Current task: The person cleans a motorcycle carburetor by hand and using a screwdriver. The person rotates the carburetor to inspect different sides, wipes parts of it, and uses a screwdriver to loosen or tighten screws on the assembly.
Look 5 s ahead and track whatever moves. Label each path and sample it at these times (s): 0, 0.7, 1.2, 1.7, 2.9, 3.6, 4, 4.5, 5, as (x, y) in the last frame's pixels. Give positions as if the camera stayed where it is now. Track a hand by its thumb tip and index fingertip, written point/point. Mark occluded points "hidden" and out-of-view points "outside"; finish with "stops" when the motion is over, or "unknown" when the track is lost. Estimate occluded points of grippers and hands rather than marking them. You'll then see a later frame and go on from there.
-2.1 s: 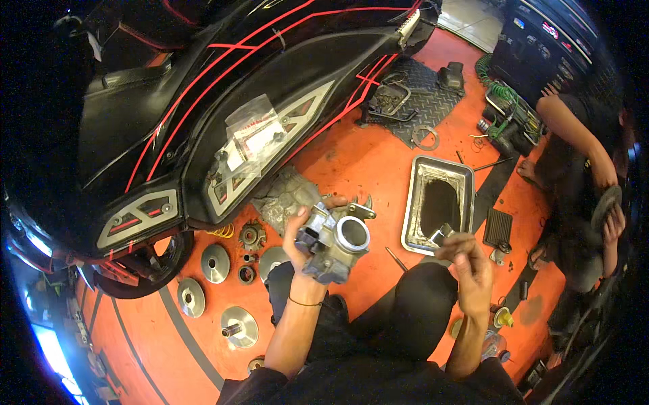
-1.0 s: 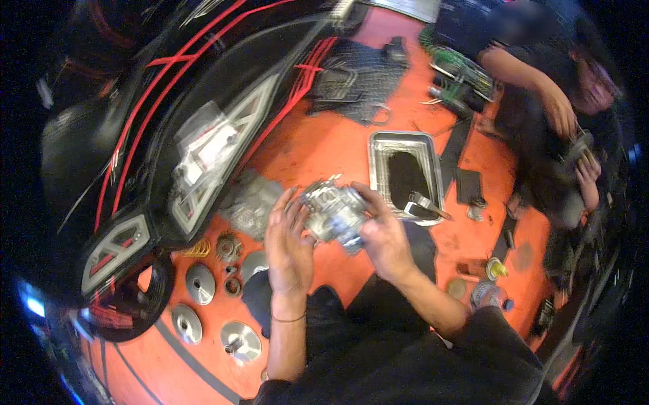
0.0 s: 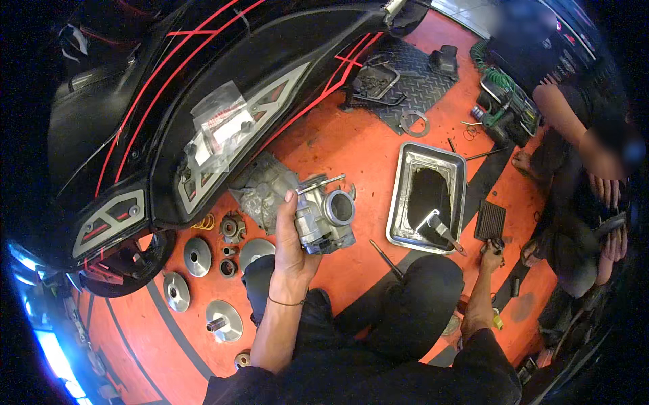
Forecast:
metal carburetor (throttle body): (324, 218) (309, 226) (299, 245) (351, 252) (256, 271) (280, 268) (298, 253) (296, 256) (291, 254)
gray intake manifold with clamp: (495, 246) (423, 284) (318, 230) (383, 209) (329, 254) (339, 253) (338, 250) (338, 254) (343, 257)
left hand: (283, 191)/(315, 184) (273, 203)/(293, 196) (331, 269)/(269, 217) (373, 299)/(338, 231) (211, 257)/(255, 237) (253, 255)/(280, 233) (282, 216)/(306, 217) (285, 224)/(297, 218) (300, 236)/(293, 223)
right hand: (491, 240)/(501, 245) (530, 221)/(520, 196) (418, 195)/(383, 181) (407, 200)/(380, 193) (330, 278)/(335, 236) (339, 249)/(335, 216) (376, 232)/(358, 197) (342, 239)/(335, 225) (355, 222)/(338, 233)

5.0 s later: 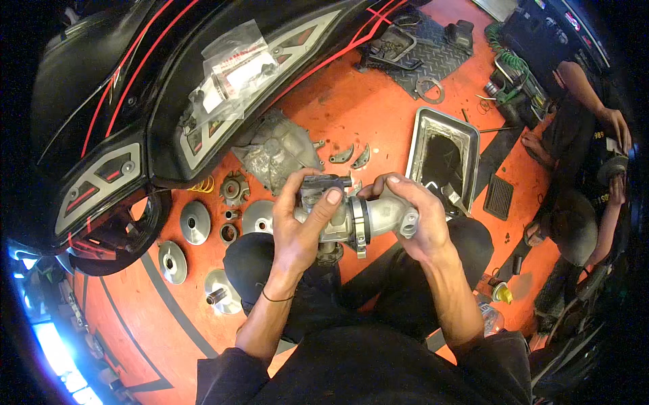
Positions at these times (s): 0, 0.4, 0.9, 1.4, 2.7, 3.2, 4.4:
metal carburetor (throttle body): (324, 213) (327, 223) (333, 223) (334, 229) (338, 256) (328, 261) (335, 222)
gray intake manifold with clamp: (383, 217) (378, 222) (383, 223) (381, 232) (391, 270) (387, 272) (391, 221)
left hand: (339, 190)/(325, 176) (332, 190)/(332, 186) (357, 208)/(335, 196) (358, 214)/(337, 207) (325, 226)/(362, 200) (284, 228)/(348, 207) (368, 249)/(350, 191)
right hand: (397, 178)/(376, 190) (383, 198)/(369, 195) (387, 216)/(375, 202) (382, 221)/(378, 214) (385, 287)/(393, 274) (384, 281)/(388, 260) (394, 226)/(387, 204)

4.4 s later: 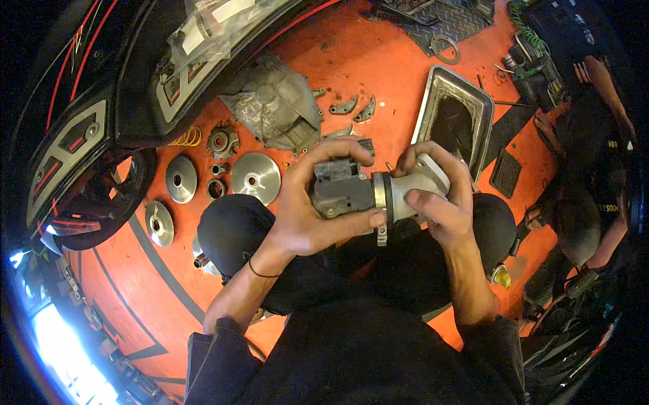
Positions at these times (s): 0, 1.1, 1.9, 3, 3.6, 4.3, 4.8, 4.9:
metal carburetor (throttle body): (343, 188) (352, 221) (357, 213) (354, 186) (338, 186) (336, 217) (338, 224) (342, 223)
gray intake manifold with clamp: (412, 192) (441, 214) (428, 200) (416, 187) (407, 186) (394, 207) (387, 214) (390, 213)
left hand: (383, 225)/(364, 149) (332, 173)/(368, 163) (352, 227)/(354, 149) (329, 146)/(350, 151) (318, 149)/(339, 144) (351, 180)/(343, 167) (339, 169)/(345, 179) (342, 167)/(345, 176)
right hand: (416, 199)/(407, 170) (445, 220)/(437, 175) (436, 169)/(405, 164) (416, 176)/(407, 155) (419, 160)/(395, 151) (398, 187)/(384, 179) (393, 198)/(381, 190) (396, 199)/(383, 189)

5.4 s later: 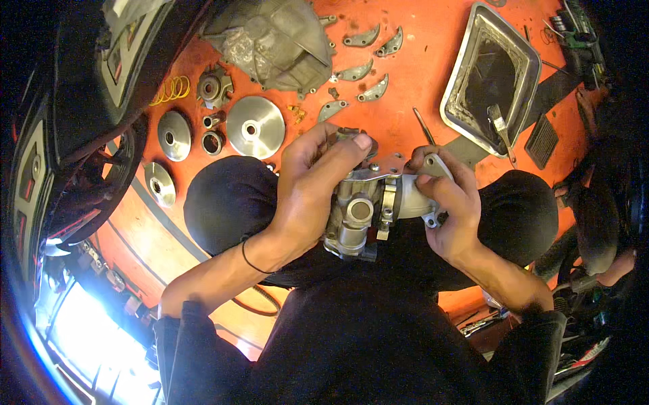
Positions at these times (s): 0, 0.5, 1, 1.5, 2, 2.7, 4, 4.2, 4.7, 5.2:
metal carburetor (throttle body): (355, 208) (345, 196) (330, 173) (349, 293) (343, 320) (351, 282) (356, 287) (356, 329) (365, 262) (367, 235)
gray intake manifold with clamp: (416, 196) (408, 187) (411, 171) (420, 294) (415, 319) (413, 291) (448, 310) (438, 286) (417, 267) (416, 239)
left hand: (363, 132)/(366, 149) (348, 123)/(353, 138) (281, 110)/(330, 107) (373, 232)/(403, 244) (362, 328)/(419, 300) (357, 260)/(398, 254) (361, 271)/(401, 199) (337, 322)/(406, 266) (398, 247)/(392, 227) (400, 206)/(389, 200)
right hand: (426, 182)/(413, 167) (415, 170)/(410, 158) (412, 173)/(414, 138) (401, 319)/(422, 320) (415, 336)/(416, 341) (423, 314)/(418, 310) (560, 329)/(545, 242) (475, 240)/(436, 212) (430, 214)/(417, 237) (417, 201)/(421, 223)

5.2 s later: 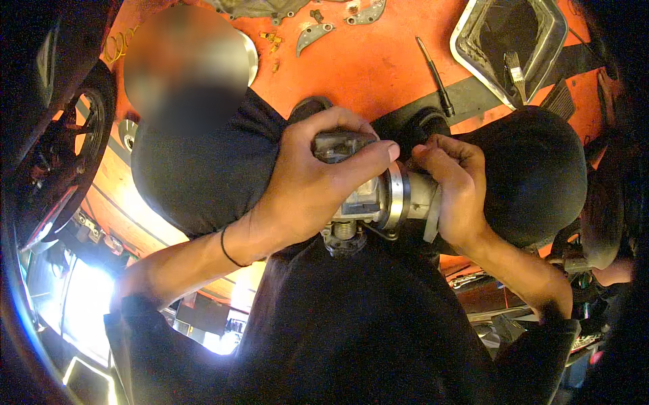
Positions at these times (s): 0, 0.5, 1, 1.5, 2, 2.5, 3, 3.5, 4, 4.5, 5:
metal carburetor (throttle body): (350, 192) (344, 184) (343, 168) (341, 264) (342, 246) (354, 203) (339, 223) (338, 241) (347, 253) (330, 273) (352, 238)
gray intake manifold with clamp: (416, 198) (408, 196) (409, 169) (420, 260) (408, 254) (419, 222) (416, 218) (404, 281) (426, 261) (419, 251) (419, 239)
left hand: (397, 156)/(381, 144) (391, 142)/(375, 138) (393, 126)/(375, 114) (313, 233)/(398, 165) (377, 220)/(392, 190) (388, 173)/(399, 166) (324, 149)/(373, 143) (305, 159)/(372, 155) (335, 192)/(378, 187) (297, 224)/(363, 215) (376, 192)/(384, 172)
right hand: (419, 148)/(423, 178) (409, 146)/(412, 162) (417, 114)/(411, 134) (452, 220)/(448, 237) (423, 233)/(440, 245) (430, 204)/(448, 217) (426, 149)/(412, 176) (417, 280)/(448, 290) (527, 247)/(454, 172) (454, 211)/(407, 151) (432, 196)/(410, 151)

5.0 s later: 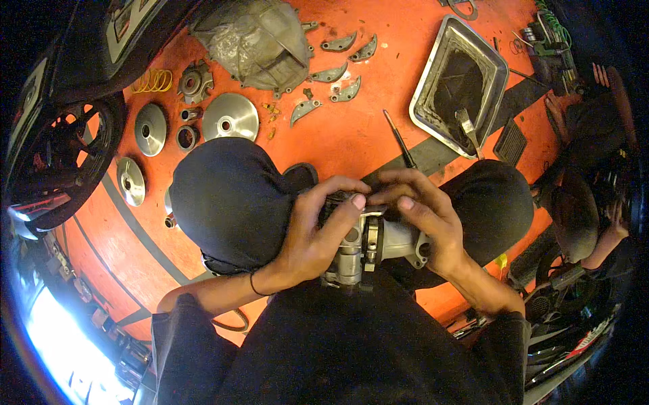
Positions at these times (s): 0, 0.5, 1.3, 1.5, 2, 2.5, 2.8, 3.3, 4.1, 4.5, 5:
metal carburetor (throttle body): (345, 246) (351, 196) (372, 182) (374, 182) (403, 178) (419, 195) (415, 201) (410, 191) (407, 186) (410, 183) (402, 173)
gray intake manifold with clamp: (400, 241) (404, 133) (355, 107) (347, 102) (333, 119) (348, 182) (346, 208) (339, 193) (338, 181) (335, 185) (327, 166)
left hand: (362, 200)/(365, 194) (301, 137)/(326, 133) (310, 119)/(343, 123) (319, 129)/(337, 113) (340, 162)/(312, 94) (335, 110)/(362, 117) (372, 231)/(362, 174) (334, 176)/(336, 172) (330, 165)/(333, 163) (333, 186)/(335, 156) (331, 130)/(342, 133)
right hand: (402, 200)/(383, 178) (519, 114)/(461, 84) (361, 227)/(392, 127) (364, 237)/(405, 121) (458, 157)/(413, 118) (452, 166)/(415, 136) (445, 152)/(406, 141) (411, 149)/(394, 143) (417, 144)/(402, 140) (422, 146)/(405, 123) (394, 161)/(406, 116)

